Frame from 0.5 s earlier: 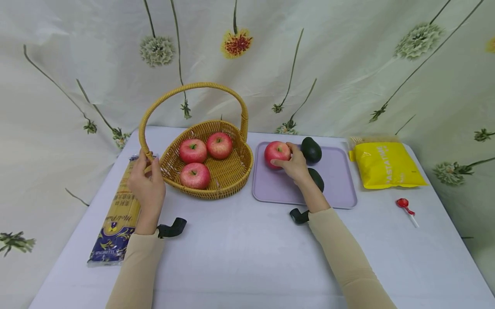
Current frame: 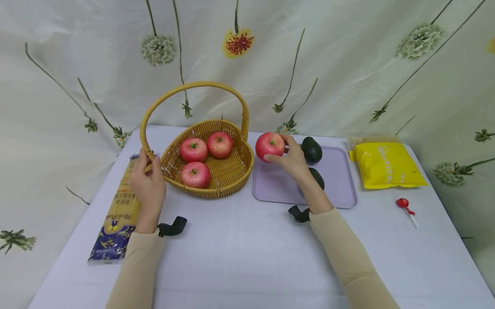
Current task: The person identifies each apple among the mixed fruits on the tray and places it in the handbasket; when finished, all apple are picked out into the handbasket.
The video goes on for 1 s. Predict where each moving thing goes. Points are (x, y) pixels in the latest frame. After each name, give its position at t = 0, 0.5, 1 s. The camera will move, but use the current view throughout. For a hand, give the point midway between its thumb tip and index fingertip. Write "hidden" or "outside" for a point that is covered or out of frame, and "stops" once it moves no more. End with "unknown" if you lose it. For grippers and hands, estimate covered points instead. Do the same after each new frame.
red apple: (270, 147) (240, 151) (223, 159)
right hand: (262, 144) (231, 149) (215, 158)

